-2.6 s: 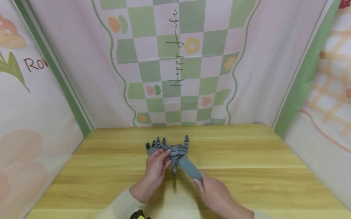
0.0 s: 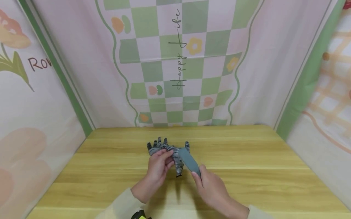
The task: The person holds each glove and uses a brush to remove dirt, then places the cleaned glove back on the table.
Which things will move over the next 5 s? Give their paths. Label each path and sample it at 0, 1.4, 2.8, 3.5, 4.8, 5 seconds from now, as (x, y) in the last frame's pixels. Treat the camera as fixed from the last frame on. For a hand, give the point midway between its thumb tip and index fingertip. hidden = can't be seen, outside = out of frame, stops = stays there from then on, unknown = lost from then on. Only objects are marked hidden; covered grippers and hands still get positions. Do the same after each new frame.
grey striped knit glove: (177, 156) (181, 151) (195, 143) (201, 143) (201, 147) (201, 148)
blue-grey cleaning brush: (191, 163) (203, 170) (225, 171) (231, 169) (227, 167) (227, 168)
left hand: (178, 152) (180, 147) (195, 139) (203, 137) (203, 143) (202, 143)
right hand: (201, 175) (214, 178) (235, 181) (242, 178) (236, 176) (237, 176)

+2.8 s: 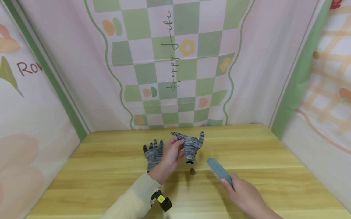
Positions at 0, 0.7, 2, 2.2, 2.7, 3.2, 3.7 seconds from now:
grey striped knit glove: (190, 145) (196, 144) (196, 148) stops
left hand: (190, 140) (198, 138) (199, 144) (197, 144) (195, 145) (194, 145) (194, 148)
right hand: (231, 182) (238, 178) (232, 176) (233, 176) (235, 177) stops

